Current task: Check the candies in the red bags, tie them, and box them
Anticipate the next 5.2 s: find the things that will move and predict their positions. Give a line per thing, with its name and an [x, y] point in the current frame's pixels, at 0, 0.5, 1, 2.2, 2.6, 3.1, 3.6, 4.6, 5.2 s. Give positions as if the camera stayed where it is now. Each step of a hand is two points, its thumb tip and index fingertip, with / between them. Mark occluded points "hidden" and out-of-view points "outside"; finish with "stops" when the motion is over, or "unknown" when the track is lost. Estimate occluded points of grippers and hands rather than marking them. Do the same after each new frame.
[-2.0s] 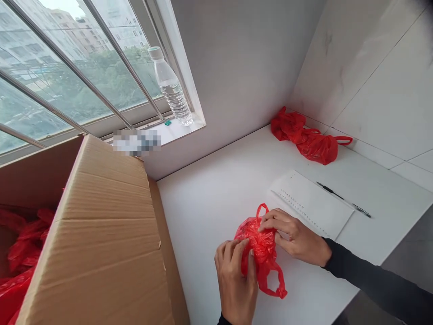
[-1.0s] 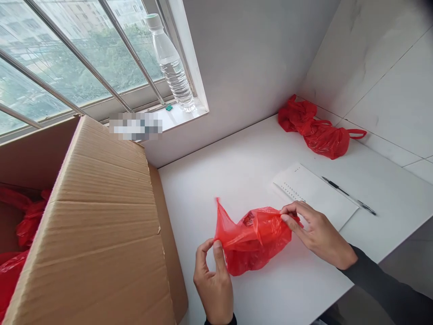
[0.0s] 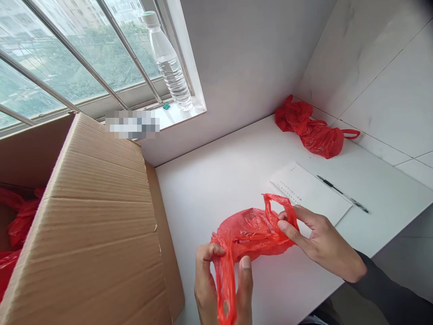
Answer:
red plastic bag of candies: [252, 235] [258, 238] [258, 244] [260, 249] [261, 245] [261, 244] [259, 242] [257, 251] [257, 255]
left hand: [240, 256]/[226, 258] [222, 260]/[206, 247] [223, 255]/[223, 255] [219, 264]/[208, 235] [231, 262]/[217, 237] [229, 261]/[211, 235] [224, 258]/[204, 234] [217, 269]/[197, 247] [218, 280]/[197, 252]
right hand: [281, 224]/[281, 226] [311, 219]/[317, 215] [274, 286]/[288, 283] [273, 232]/[277, 238] [270, 223]/[285, 237] [258, 219]/[262, 226] [255, 219]/[260, 228] [255, 241]/[246, 241] [257, 269]/[253, 268]

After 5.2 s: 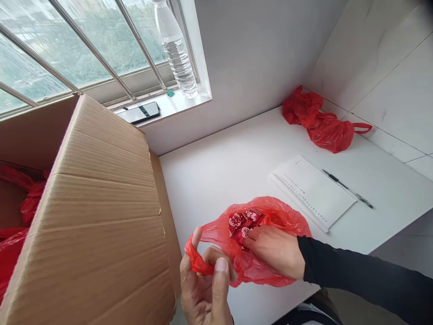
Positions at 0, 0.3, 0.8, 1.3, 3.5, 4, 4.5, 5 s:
left hand: [219, 260]/[199, 233] [219, 261]/[198, 233] [218, 257]/[198, 230] [221, 256]/[199, 232] [220, 253]/[200, 229] [222, 252]/[202, 228] [224, 250]/[204, 227] [226, 248]/[206, 225]
right hand: [256, 255]/[252, 254] [251, 243]/[251, 248] [248, 232]/[246, 235] [246, 241]/[251, 237] [258, 219]/[254, 222] unknown

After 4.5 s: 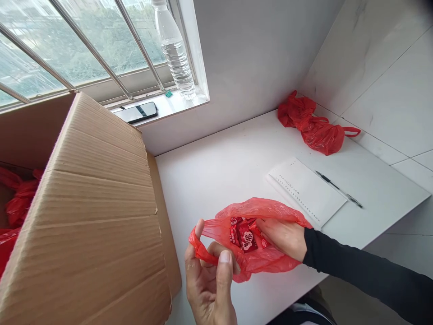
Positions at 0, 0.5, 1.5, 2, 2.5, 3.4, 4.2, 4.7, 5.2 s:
red plastic bag of candies: [258, 238] [258, 236] [257, 237] [257, 236] [259, 237] [260, 229] stops
red candy packet with gold print: hidden hidden [258, 235] [260, 235] [262, 235] [261, 234] [257, 231] [258, 226] [268, 233]
left hand: [221, 247]/[201, 224] [223, 245]/[203, 222] [223, 248]/[200, 222] [226, 248]/[203, 220] [232, 243]/[203, 215] [245, 229]/[217, 207] [244, 224]/[221, 205] [247, 226]/[222, 205] [232, 235]/[204, 214]
right hand: [254, 229]/[249, 237] [252, 224]/[238, 218] [257, 237]/[243, 224] [253, 228]/[238, 227] [262, 228]/[256, 228] [260, 218]/[275, 225] [255, 215]/[261, 223] [258, 208]/[256, 211] [260, 218]/[263, 228]

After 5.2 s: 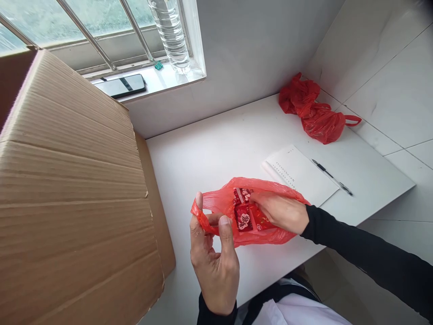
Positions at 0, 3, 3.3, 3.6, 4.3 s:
left hand: [225, 219]/[196, 198] [209, 237]/[199, 206] [209, 235]/[203, 208] [206, 241]/[210, 214] [198, 244]/[216, 227]
right hand: [254, 203]/[256, 213] [272, 218]/[253, 209] [301, 222]/[269, 210] [300, 218]/[276, 214] [296, 211]/[274, 206]

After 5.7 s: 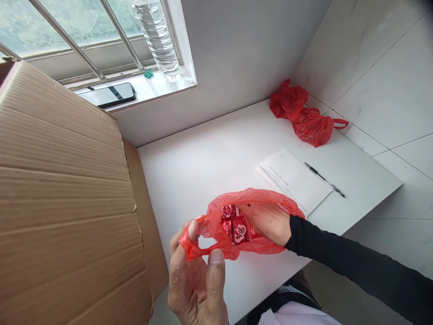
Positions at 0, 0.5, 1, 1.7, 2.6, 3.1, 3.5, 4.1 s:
red plastic bag of candies: [250, 222] [252, 222] [253, 226] [253, 228] [274, 259] [261, 264] [260, 265] [258, 245]
left hand: [213, 248]/[191, 237] [217, 249]/[193, 233] [215, 251]/[189, 233] [209, 254]/[190, 237] [276, 249]/[270, 214] [241, 208]/[251, 213] [268, 245]/[264, 250] [235, 235]/[251, 213]
right hand: [240, 222]/[231, 210] [250, 207]/[254, 218] unknown

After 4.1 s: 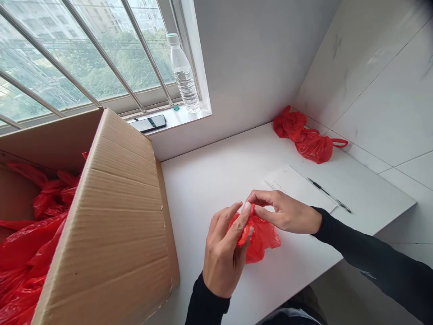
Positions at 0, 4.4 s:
red plastic bag of candies: [257, 236] [281, 180]
right hand: [251, 210]/[249, 217] [289, 170]/[288, 170]

